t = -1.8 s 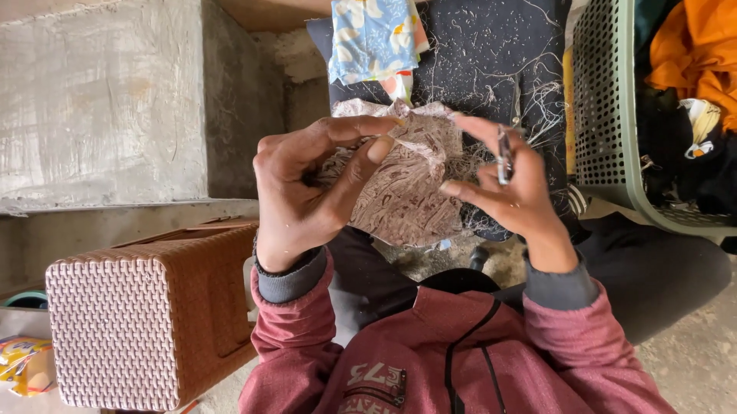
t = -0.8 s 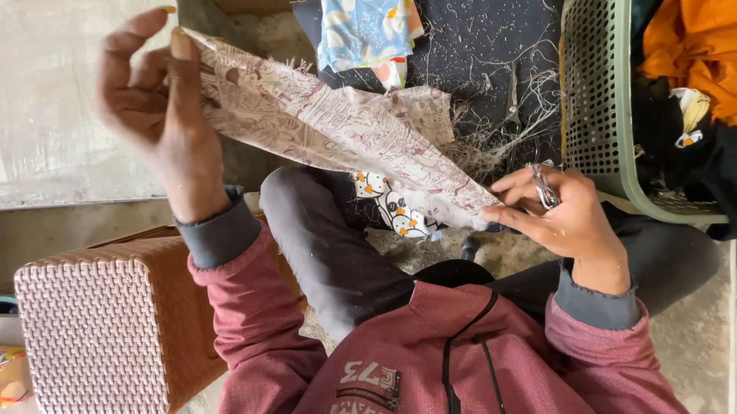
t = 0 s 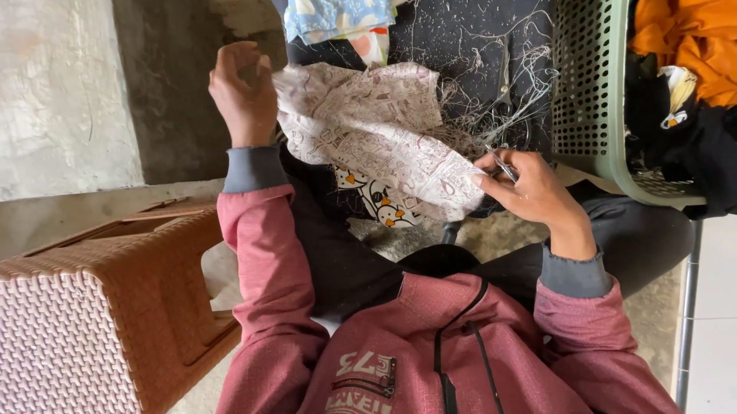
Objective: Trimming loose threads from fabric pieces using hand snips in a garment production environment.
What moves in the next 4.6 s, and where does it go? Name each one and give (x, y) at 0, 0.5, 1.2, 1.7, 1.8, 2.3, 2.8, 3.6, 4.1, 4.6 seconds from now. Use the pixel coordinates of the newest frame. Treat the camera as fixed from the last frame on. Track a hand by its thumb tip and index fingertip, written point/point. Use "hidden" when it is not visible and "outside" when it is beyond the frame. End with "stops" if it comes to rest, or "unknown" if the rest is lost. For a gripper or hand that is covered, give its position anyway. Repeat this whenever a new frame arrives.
pale pink patterned fabric piece: (374, 144) (356, 126) (363, 137) (375, 151) (371, 149) (376, 145) (375, 150) (403, 185) (411, 194) (418, 195)
metal thread snips: (503, 168) (508, 183) (532, 187) (542, 191) (540, 194) (531, 194) (543, 191) (579, 185) (553, 204) (544, 234)
left hand: (261, 59)/(254, 48) (446, 162)/(449, 160) (452, 166)/(447, 165) (461, 183)/(449, 167) (454, 185)/(440, 166) (462, 204)/(432, 168) (467, 211)/(440, 172) (462, 203)/(401, 190) (470, 223)/(414, 188) (471, 227)/(425, 184)
right hand: (477, 179)/(478, 179) (479, 194)/(480, 191) (500, 202)/(496, 188) (500, 203)/(496, 188) (499, 205)/(495, 192) (475, 217)/(481, 184) (491, 189)/(492, 191) (530, 192)/(527, 197) (502, 215)/(489, 190) (487, 221)/(486, 211)

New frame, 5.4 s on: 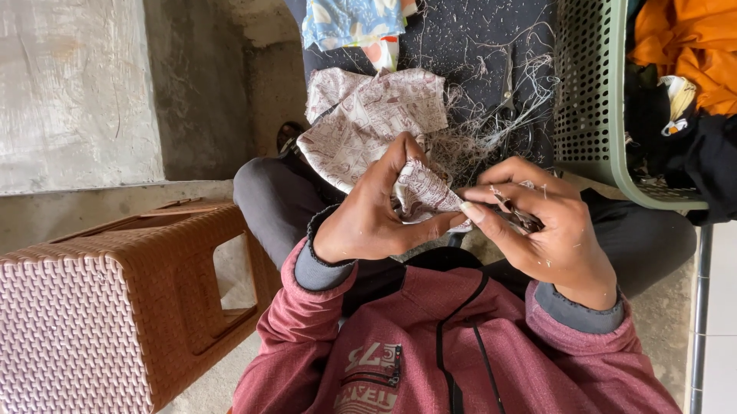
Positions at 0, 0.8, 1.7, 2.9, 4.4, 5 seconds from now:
pale pink patterned fabric piece: (415, 182) (413, 180) (377, 152) (373, 150) (389, 173) (394, 168)
metal thread snips: (518, 214) (524, 210) (516, 197) (585, 185) (629, 150) (587, 166)
left hand: (459, 219)/(429, 172) (454, 217)/(424, 169) (465, 231)/(445, 185) (448, 222)/(425, 184) (412, 202)/(391, 176) (379, 157)/(338, 187)
right hand: (474, 208)/(466, 191) (481, 207)/(469, 186) (471, 215)/(471, 183) (523, 187)/(529, 193) (586, 160)/(589, 171) (543, 178)/(551, 177)

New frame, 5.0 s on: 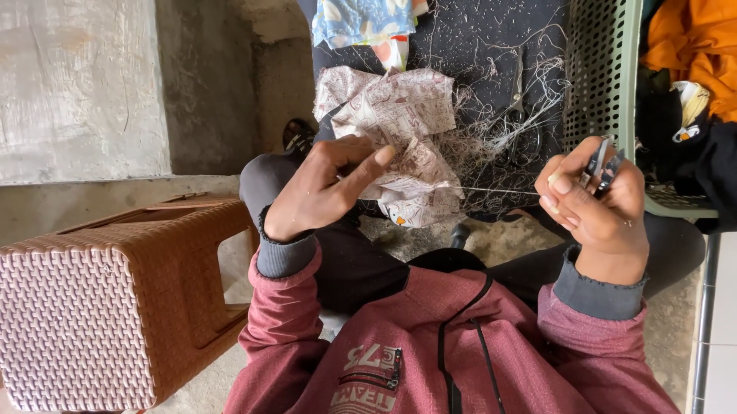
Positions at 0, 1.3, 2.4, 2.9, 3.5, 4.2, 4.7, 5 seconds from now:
pale pink patterned fabric piece: (405, 167) (390, 150) (392, 175) (390, 147) (396, 161) (405, 154) stops
metal thread snips: (601, 169) (510, 177) (542, 172) (574, 168) (554, 169) (592, 166) (544, 185) (552, 180)
left hand: (390, 155)/(349, 184) (421, 222)/(421, 208) (435, 193)/(384, 186) (401, 185)/(409, 170) (416, 193)/(413, 137) (392, 135)/(400, 145) (341, 119)/(351, 105) (356, 111)/(363, 100)
right hand: (555, 181)/(564, 180) (463, 184)/(474, 197) (493, 168)/(486, 169) (522, 156)/(488, 160) (506, 160)/(483, 166) (540, 157)/(509, 163) (505, 194)/(494, 193) (513, 193)/(505, 193)

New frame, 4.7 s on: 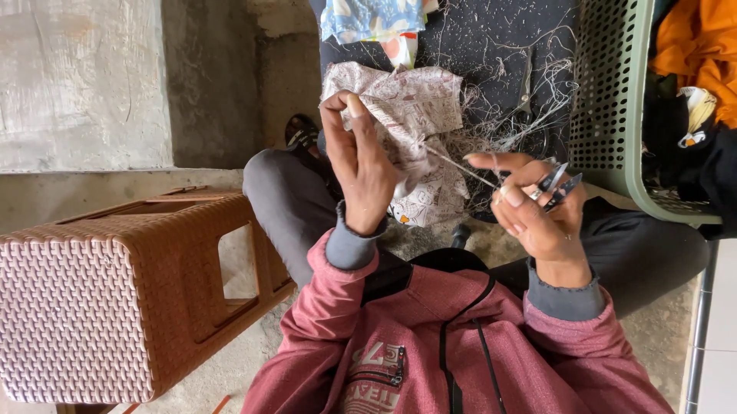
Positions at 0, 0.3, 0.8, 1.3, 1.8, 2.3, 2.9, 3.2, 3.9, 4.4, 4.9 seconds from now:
pale pink patterned fabric piece: (409, 155) (412, 155) (407, 152) (410, 152) (418, 156) (372, 130) (358, 107) (390, 133) (372, 134) (405, 165) (398, 162)
metal thread snips: (554, 186) (561, 181) (639, 169) (556, 151) (513, 158) (495, 163) (529, 190) (525, 179) (529, 189) (534, 182) (527, 184)
left hand: (350, 114)/(361, 100) (365, 107)/(373, 96) (347, 109)/(355, 109) (363, 106)/(368, 106) (361, 92)/(370, 85) (200, 35)/(218, 31) outside (266, 43)/(274, 41) (442, 172)/(446, 182) (437, 182)/(429, 167) (448, 184)/(415, 164)
right hand: (513, 194)/(502, 193) (521, 193)/(513, 193) (600, 165)/(603, 170) (522, 135)/(547, 112) (455, 175)/(461, 129) (444, 202)/(475, 198) (476, 213)/(493, 212) (479, 185)/(480, 187) (479, 200)/(473, 186) (481, 192)/(477, 178) (476, 199)/(474, 183)

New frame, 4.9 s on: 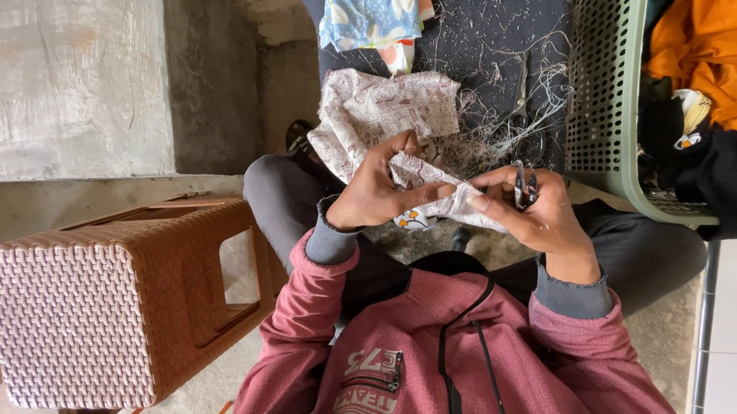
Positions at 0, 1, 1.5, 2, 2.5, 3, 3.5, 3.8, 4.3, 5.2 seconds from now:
pale pink patterned fabric piece: (397, 167) (406, 174) (413, 177) (414, 181) (419, 182) (421, 187) (421, 189) (410, 188) (386, 157) (391, 165)
metal thread snips: (524, 187) (528, 181) (527, 180) (534, 181) (543, 180) (514, 191) (511, 201) (518, 198) (517, 206) (518, 217)
left hand: (446, 188)/(413, 169) (449, 209)/(424, 179) (455, 216)/(431, 178) (453, 220)/(431, 181) (460, 227)/(441, 186) (458, 234)/(442, 189) (457, 233)/(444, 186) (458, 207)/(448, 203) (453, 208)/(452, 203) (451, 246)/(463, 204)
right hand: (475, 202)/(472, 187) (472, 189)/(474, 190) (476, 181)/(476, 184) (487, 179)/(488, 182) (498, 175)/(498, 180) (477, 205)/(471, 192) (462, 210)/(460, 210) (470, 203)/(467, 205) (466, 213)/(464, 219) (474, 210)/(466, 216)

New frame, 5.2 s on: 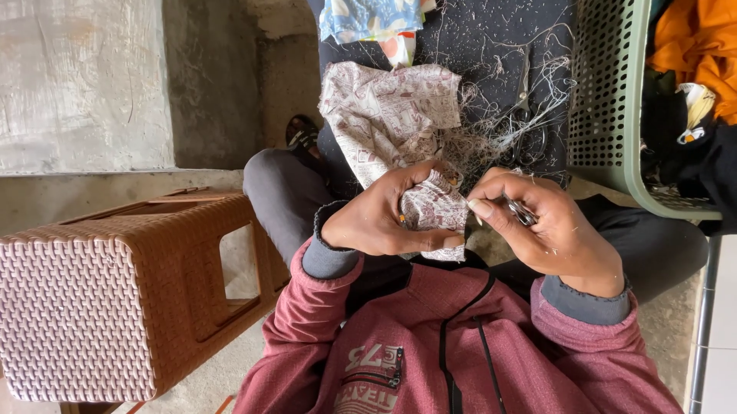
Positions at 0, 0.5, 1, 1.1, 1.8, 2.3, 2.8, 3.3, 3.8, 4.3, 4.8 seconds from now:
pale pink patterned fabric piece: (391, 159) (390, 159) (391, 160) (392, 160) (390, 168) (380, 148) (397, 169) (392, 154) (396, 161) (389, 148) (386, 140)
metal thread snips: (519, 212) (527, 204) (512, 195) (506, 196) (522, 189) (542, 194) (539, 198) (573, 183) (571, 196) (562, 198) (545, 198)
left hand: (452, 241)/(463, 199) (458, 242)/(458, 206) (458, 250)/(465, 201) (453, 250)/(462, 203) (449, 264)/(466, 204) (448, 200)/(451, 182) (456, 220)/(418, 196) (459, 230)/(428, 196) (419, 192)/(383, 211) (433, 216)/(445, 206) (452, 198)/(418, 192)
right hand: (475, 205)/(466, 210) (487, 197)/(480, 201) (475, 208)/(461, 185) (463, 212)/(455, 198) (474, 208)/(475, 208) (494, 199)/(493, 205) (491, 201)/(492, 205) (526, 181)/(522, 187) (530, 203)/(520, 195) (521, 207)/(516, 213) (504, 206)/(506, 212)

